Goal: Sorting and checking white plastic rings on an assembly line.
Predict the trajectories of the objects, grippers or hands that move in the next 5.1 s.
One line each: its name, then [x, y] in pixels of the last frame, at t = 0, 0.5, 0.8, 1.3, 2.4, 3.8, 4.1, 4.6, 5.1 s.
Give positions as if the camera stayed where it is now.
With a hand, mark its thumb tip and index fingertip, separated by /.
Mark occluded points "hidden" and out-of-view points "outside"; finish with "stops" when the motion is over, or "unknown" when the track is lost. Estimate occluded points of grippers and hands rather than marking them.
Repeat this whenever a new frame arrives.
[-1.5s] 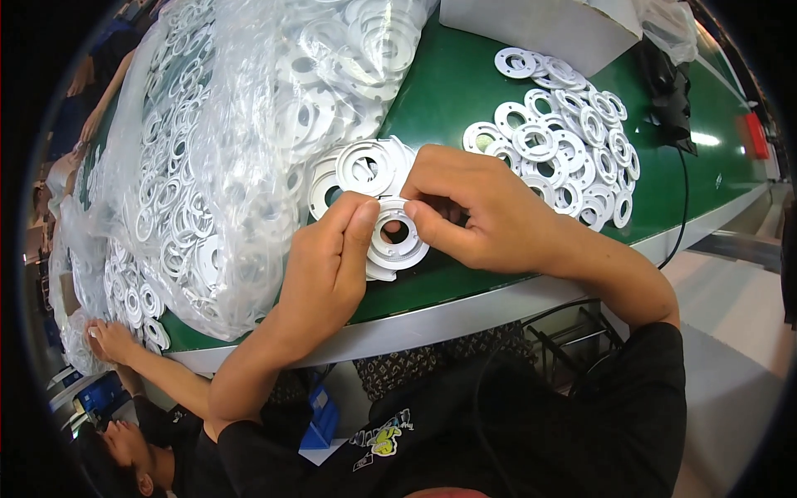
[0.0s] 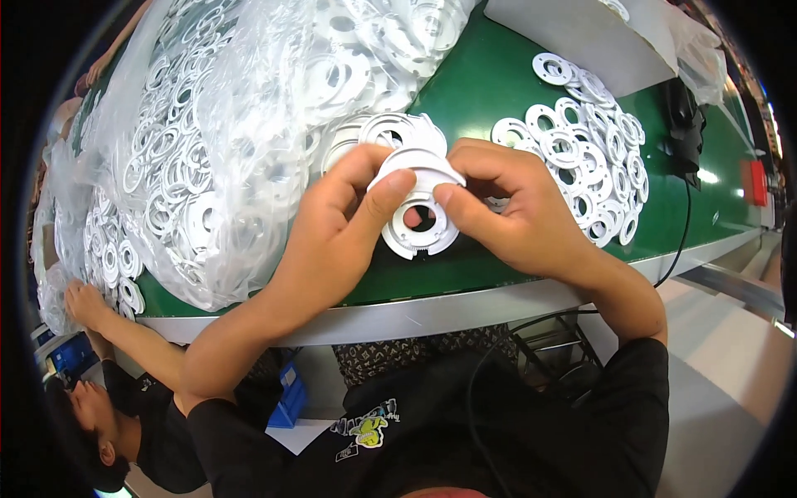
white plastic ring assembly: [418, 204] [441, 214] [447, 216] [457, 207] [440, 221] [661, 11] [661, 11] hidden hidden
left hand: [404, 175]/[414, 172] [413, 189]/[427, 178] [421, 198]/[430, 189] [427, 217]/[439, 185] [408, 185]/[421, 184] [369, 157]/[398, 133] [410, 194]/[429, 171] [200, 106]/[201, 86] [148, 100]/[150, 71]
right hand: [435, 204]/[445, 201] [448, 198]/[448, 191] [446, 204]/[455, 198] [449, 209]/[463, 200] [447, 198]/[456, 201] [610, 50]/[554, 9] [474, 130]/[478, 89] [481, 151]/[495, 104] [486, 147]/[497, 121]

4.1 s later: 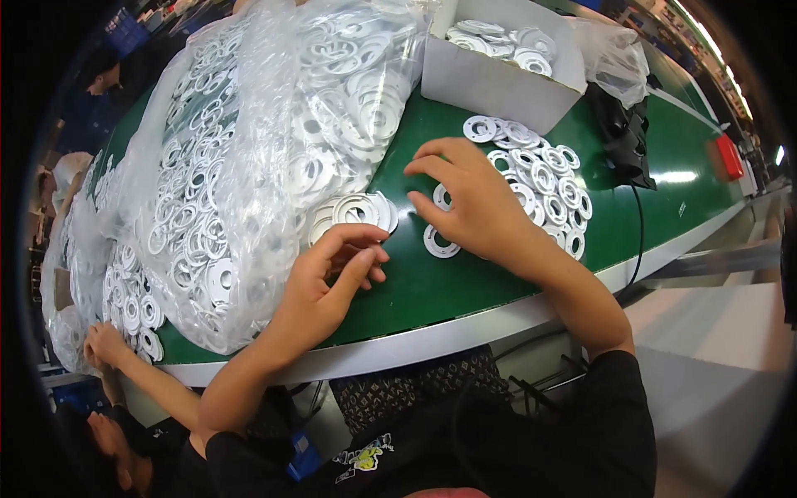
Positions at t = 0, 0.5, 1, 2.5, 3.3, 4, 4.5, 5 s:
white oval plastic base plate: hidden hidden hidden [348, 248] [360, 276] [382, 269] [397, 264] [401, 260]
flat white plastic ring: hidden hidden hidden hidden [394, 222] [382, 253] [395, 251] [400, 246]
left hand: [370, 255]/[384, 236] [212, 191]/[210, 173] [170, 181]/[170, 156] [332, 228]/[324, 194] [325, 228]/[381, 234] [380, 239]/[402, 226] [391, 237]/[412, 227] [399, 230]/[419, 225]
right hand: [418, 198]/[417, 165] [430, 214]/[436, 173] [433, 210]/[438, 187] [387, 257]/[386, 220] [409, 242]/[398, 198] [444, 170]/[430, 133] [326, 173]/[311, 158] [239, 277]/[226, 265]

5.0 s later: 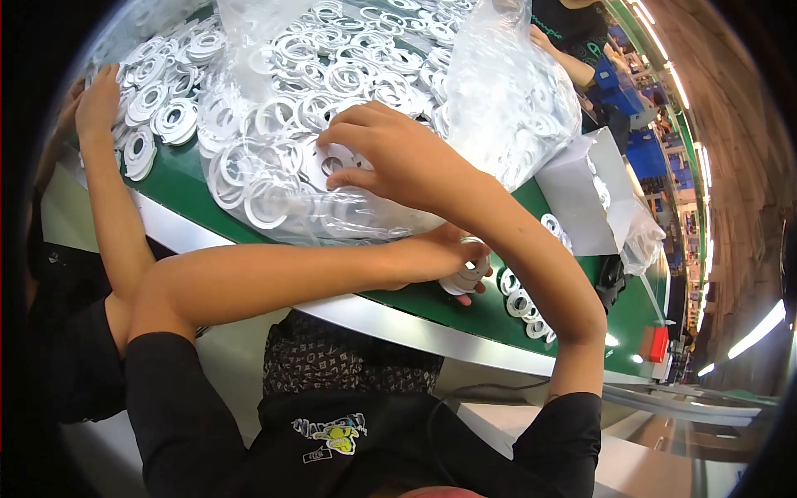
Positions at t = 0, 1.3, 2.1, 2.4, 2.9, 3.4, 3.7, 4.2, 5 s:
white oval plastic base plate: [464, 270] [466, 271] [458, 258] [463, 255] [466, 251] [464, 244] [461, 245] [463, 258] [455, 256]
flat white plastic ring: [472, 260] [470, 263] [463, 248] [468, 245] [472, 242] [467, 238] [465, 238] [470, 251] [477, 274]
thin white split ring: hidden [402, 83] [518, 231] [484, 238] [470, 260] [462, 278] [469, 278] [521, 257] [518, 256]
left hand: [491, 252]/[489, 255] [489, 245]/[488, 255] [467, 212]/[481, 237] [466, 212]/[479, 230] [469, 211]/[485, 230] [478, 241]/[483, 225] [471, 233]/[477, 224] [466, 227]/[479, 235] [465, 216]/[476, 237]
right hand: [337, 176]/[332, 154] [389, 111]/[395, 66] [527, 245]/[527, 219] [488, 267]/[497, 255] [477, 288]/[480, 273] [465, 298]/[472, 289] [476, 300]/[485, 289] [500, 262]/[507, 245] [489, 263]/[496, 252]

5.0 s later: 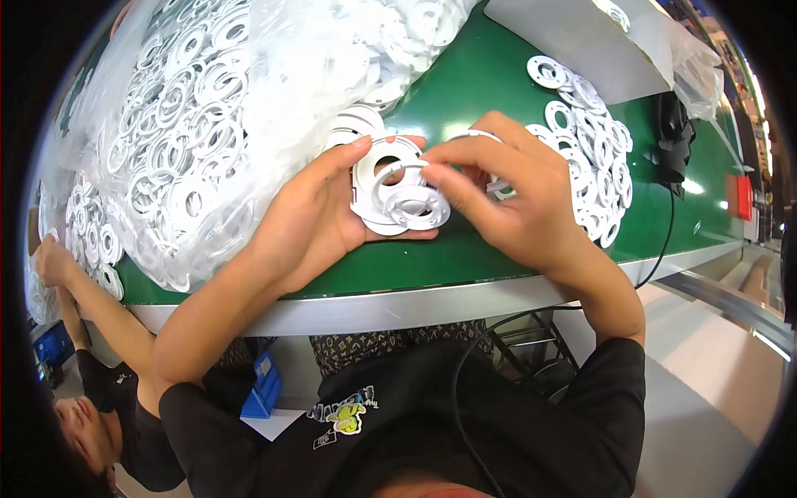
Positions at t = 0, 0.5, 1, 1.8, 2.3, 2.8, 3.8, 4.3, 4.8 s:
white oval plastic base plate: [389, 189] [386, 192] [348, 175] [404, 221] [396, 206] [398, 204] [402, 202] [399, 210] [400, 230]
flat white plastic ring: [417, 207] [440, 192] [435, 177] [407, 201] [398, 190] [400, 187] [405, 197] [404, 203] [404, 224]
thin white split ring: [479, 147] [483, 142] [477, 133] [473, 165] [471, 119] [409, 137] [405, 187] [405, 195] [404, 225]
thin white split ring: [403, 188] [425, 174] [383, 141] hidden hidden hidden hidden hidden hidden
left hand: [360, 134]/[418, 142] [373, 132]/[426, 146] [364, 153]/[382, 122] [372, 161]/[432, 160] [372, 145]/[428, 152] [353, 124]/[429, 146] [390, 181]/[410, 159] [384, 185]/[401, 182] [385, 195]/[407, 175]
right hand: [433, 181]/[436, 158] [441, 186]/[449, 168] [452, 173]/[448, 142] [424, 185]/[419, 155] [496, 113]/[477, 90] [450, 173]/[432, 146] [435, 181]/[427, 148] [429, 188]/[436, 173] [428, 204]/[434, 203]

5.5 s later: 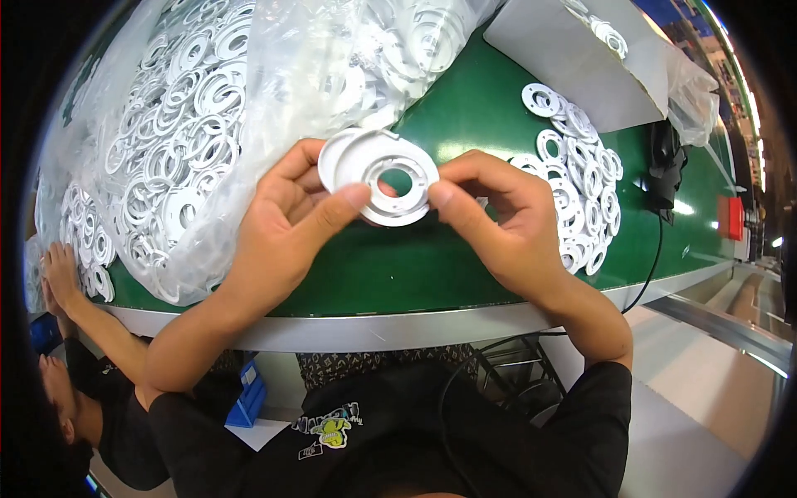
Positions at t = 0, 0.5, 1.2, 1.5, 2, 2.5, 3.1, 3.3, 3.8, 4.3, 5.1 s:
white oval plastic base plate: [379, 177] [391, 233] [409, 190] [400, 238] [388, 246] [390, 250] [398, 218] [432, 185] hidden hidden hidden
left hand: [355, 182]/[359, 149] [381, 219]/[405, 184] [360, 196]/[374, 164] [384, 230]/[395, 210] [381, 233]/[391, 217] [379, 229]/[387, 219] [367, 199]/[381, 186] [356, 185]/[387, 186] [371, 252]/[402, 233] [268, 95]/[251, 57] [187, 66]/[183, 76]
right hand: [431, 202]/[431, 193] [406, 241]/[423, 232] [417, 240]/[410, 201] [417, 230]/[432, 214] [409, 237]/[428, 229] [407, 230]/[420, 224] [421, 219]/[423, 220] [460, 183]/[450, 174] [458, 164]/[462, 119] [485, 197]/[481, 143] [503, 151]/[489, 124]

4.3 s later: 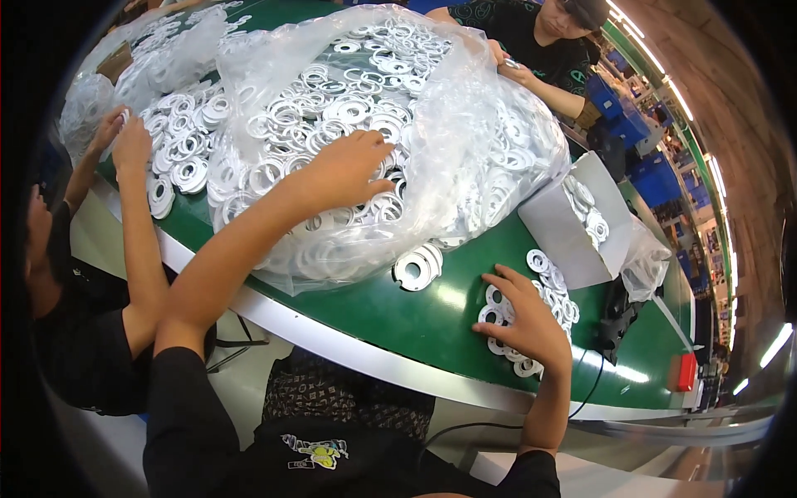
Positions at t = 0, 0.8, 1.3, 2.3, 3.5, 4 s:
white oval plastic base plate: hidden [374, 150] [437, 279] [432, 308] [440, 312] [437, 286]
flat white plastic ring: hidden [503, 293] [506, 276] [437, 298] [446, 303] [439, 276]
thin white split ring: hidden hidden hidden hidden [387, 164] [473, 200]
left hand: [387, 183]/[389, 149] [367, 125]/[352, 126] [422, 263]/[451, 233] [447, 297]/[456, 282] [460, 302]/[464, 298] [457, 278]/[462, 262]
right hand: [488, 312]/[497, 278] [508, 286]/[506, 267] [515, 271]/[519, 251] [483, 292]/[478, 284] [392, 150]/[384, 159] [468, 215]/[472, 209]

